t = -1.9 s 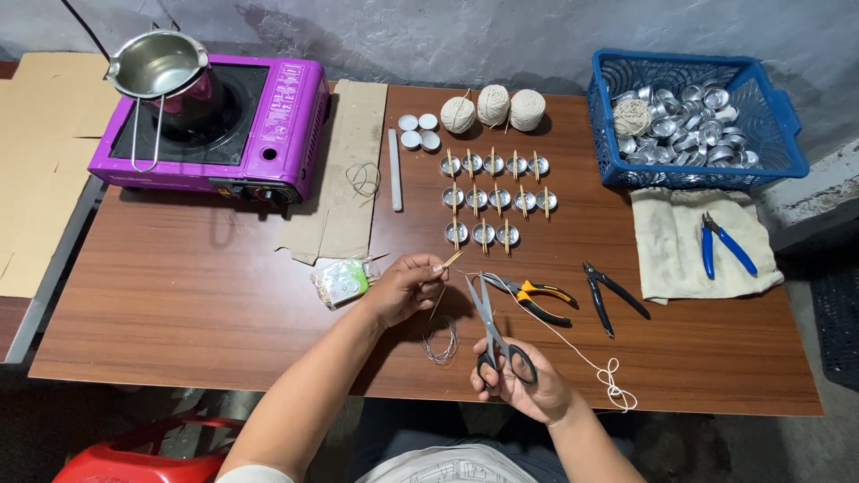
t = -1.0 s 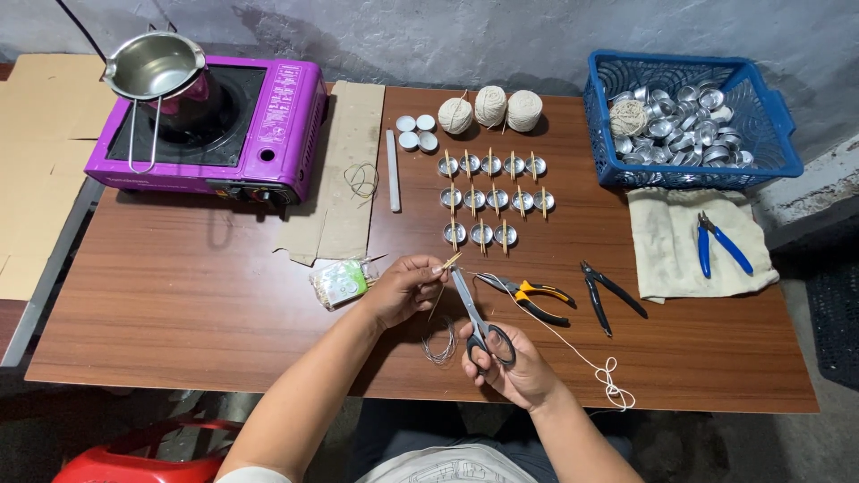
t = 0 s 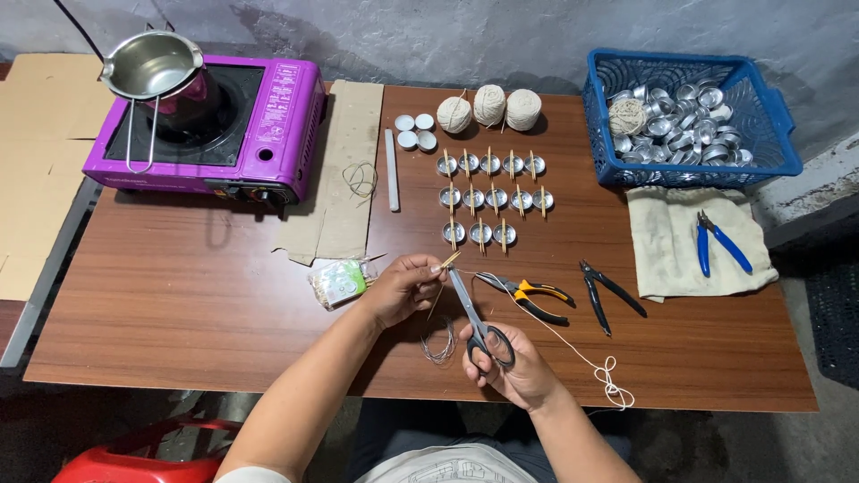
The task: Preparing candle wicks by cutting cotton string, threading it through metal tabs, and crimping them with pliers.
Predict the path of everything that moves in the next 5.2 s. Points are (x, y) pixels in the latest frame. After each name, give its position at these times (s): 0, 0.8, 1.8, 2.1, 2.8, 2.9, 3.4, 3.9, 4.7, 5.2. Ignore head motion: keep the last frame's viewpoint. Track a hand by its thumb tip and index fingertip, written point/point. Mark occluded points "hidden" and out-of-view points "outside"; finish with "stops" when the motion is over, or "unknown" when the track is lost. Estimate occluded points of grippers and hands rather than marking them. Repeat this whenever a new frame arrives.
black-handled scissors: (478, 326) (518, 346) stops
yellow and black needle-nose pliers: (521, 293) (521, 293) (526, 299) (549, 297) (522, 264) (519, 265) (507, 276) (506, 278) (545, 254) (573, 259)
length of white cotton string: (568, 345) (555, 333) (516, 289) stops
right hand: (488, 334)/(461, 337) (532, 372)/(533, 350) (532, 325)/(540, 292) (565, 315)/(562, 298) (505, 281)/(498, 281) (506, 271)/(517, 278) (514, 279)/(521, 281) (514, 278)/(518, 285) (542, 265)/(550, 271) (579, 273)/(589, 274)

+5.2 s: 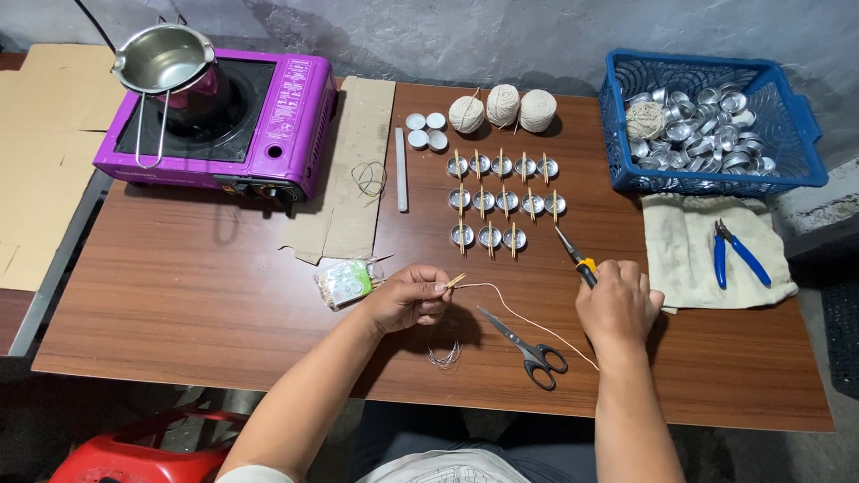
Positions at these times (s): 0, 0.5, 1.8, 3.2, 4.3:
pair of small wooden sticks: (454, 282) (457, 283) (469, 292) (468, 317) (479, 288)
left hand: (446, 287)/(448, 297) (449, 289)/(451, 300) (459, 298)/(458, 309) (463, 304)/(457, 306) (471, 293)/(476, 286)
right hand: (589, 280)/(600, 282) (559, 269)/(571, 258) (473, 294)/(472, 298) (472, 312)/(473, 317) (494, 285)/(491, 292)

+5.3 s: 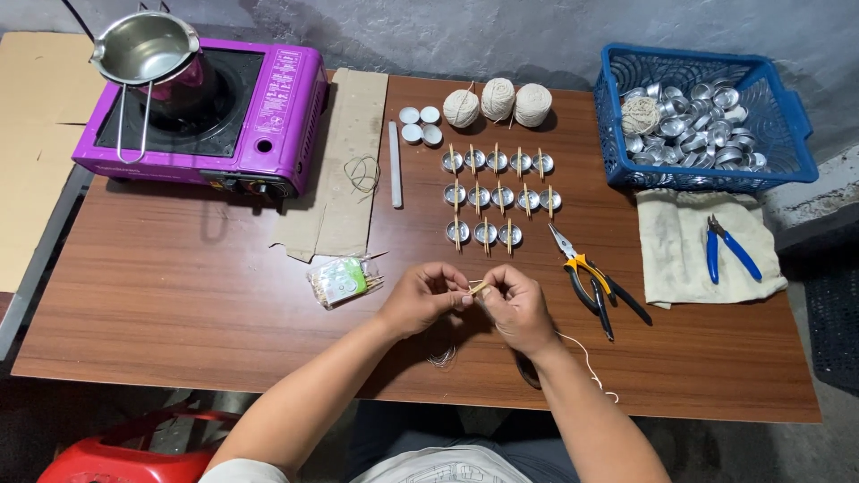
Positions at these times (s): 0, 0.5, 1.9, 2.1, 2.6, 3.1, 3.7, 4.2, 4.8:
yellow and black needle-nose pliers: (578, 263) (578, 263) (537, 282) (522, 282) (520, 282) (509, 283) stops
pair of small wooden sticks: (476, 288) (478, 306) (452, 269) (454, 268) stops
left hand: (472, 301)/(467, 285) (470, 305)/(470, 296) (452, 279)/(452, 263) (452, 278)/(452, 263) (456, 283)/(456, 268) (452, 275)/(454, 262) stops
right hand: (481, 291)/(480, 293) (480, 307)/(482, 312) (520, 311)/(523, 281) (527, 302)/(514, 271) (524, 290)/(511, 264) (513, 294)/(503, 264) stops

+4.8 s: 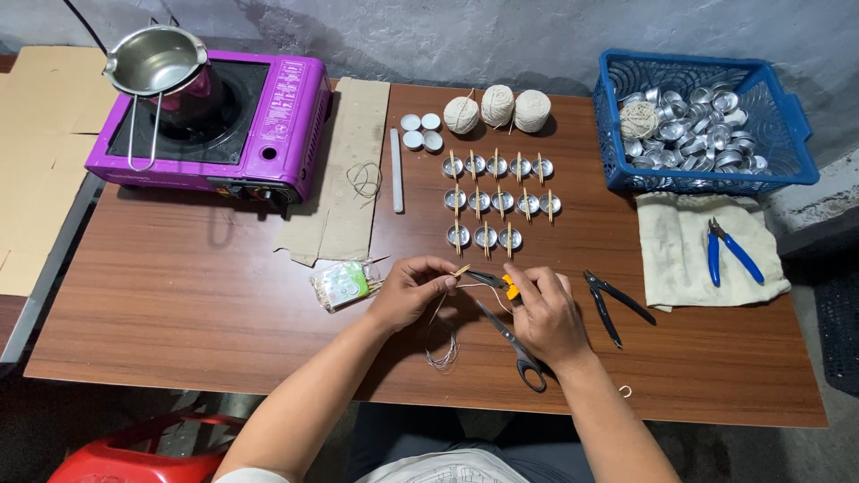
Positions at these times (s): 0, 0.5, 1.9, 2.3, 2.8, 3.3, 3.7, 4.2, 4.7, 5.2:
yellow and black needle-nose pliers: (510, 286) (509, 295) (498, 312) (498, 306) (501, 295) (504, 289) (506, 287) (503, 291) (499, 301) (505, 325)
pair of small wooden sticks: (460, 271) (462, 274) (449, 298) (444, 295) (456, 275) (455, 269) (456, 266) (457, 268) (457, 275) (460, 295)
left hand: (455, 279)/(457, 268) (456, 281)/(458, 271) (446, 278)/(444, 257) (459, 282)/(456, 262) (454, 277)/(455, 261) (449, 273)/(449, 276) (443, 280)/(447, 283) (460, 284)/(462, 279) (459, 282)/(460, 278) (443, 280)/(451, 277)
right hand: (516, 292)/(508, 269) (504, 304)/(503, 283) (488, 324)/(489, 308) (491, 312)/(490, 295) (490, 304)/(499, 278) (492, 299)/(505, 270) (492, 297)/(506, 265) (492, 302)/(495, 273) (500, 304)/(485, 302) (505, 308)/(503, 343)

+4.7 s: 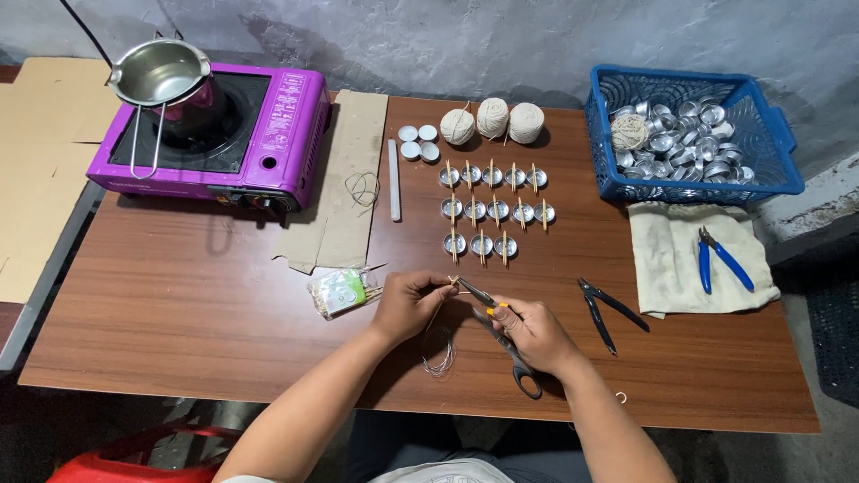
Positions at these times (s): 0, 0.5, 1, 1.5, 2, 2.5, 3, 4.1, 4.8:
yellow and black needle-nose pliers: (495, 307) (501, 331) (506, 324) (506, 305) (504, 297) (500, 298) (496, 299) (554, 284) (556, 287)
pair of small wooden sticks: (454, 282) (457, 301) (462, 296) (454, 281) (457, 273) (457, 275) (453, 274) (452, 271) (475, 303)
left hand: (456, 289)/(456, 284) (440, 286)/(448, 284) (441, 295)/(448, 285) (442, 280)/(441, 264) (456, 288)/(451, 275) (454, 292)/(459, 292) (459, 293)/(459, 290) (456, 288)/(458, 283) (473, 317)/(477, 306)
right hand: (496, 311)/(482, 308) (501, 314)/(499, 349) (504, 309)/(510, 345) (499, 307)/(496, 305) (494, 307)/(505, 280) (488, 308)/(501, 277) (483, 310)/(494, 276) (536, 292)/(562, 272) (486, 314)/(487, 285)

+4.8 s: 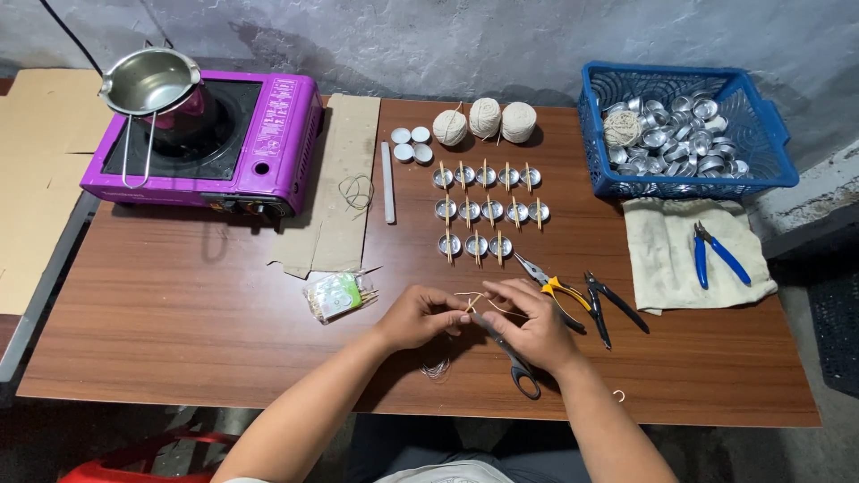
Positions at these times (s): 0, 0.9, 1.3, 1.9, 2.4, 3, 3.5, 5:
left hand: (470, 319)/(474, 308) (474, 324)/(479, 318) (472, 325)/(476, 321) (472, 319)/(475, 315) (471, 315)/(473, 307) (471, 317)/(473, 311) (469, 312)/(470, 306) (445, 288)/(442, 291)
right hand: (483, 316)/(483, 286) (484, 313)/(478, 304) (482, 315)/(477, 307) (484, 308)/(478, 299) (482, 307)/(476, 302) (483, 308)/(478, 308) (490, 299)/(490, 297) (488, 298)/(491, 297)

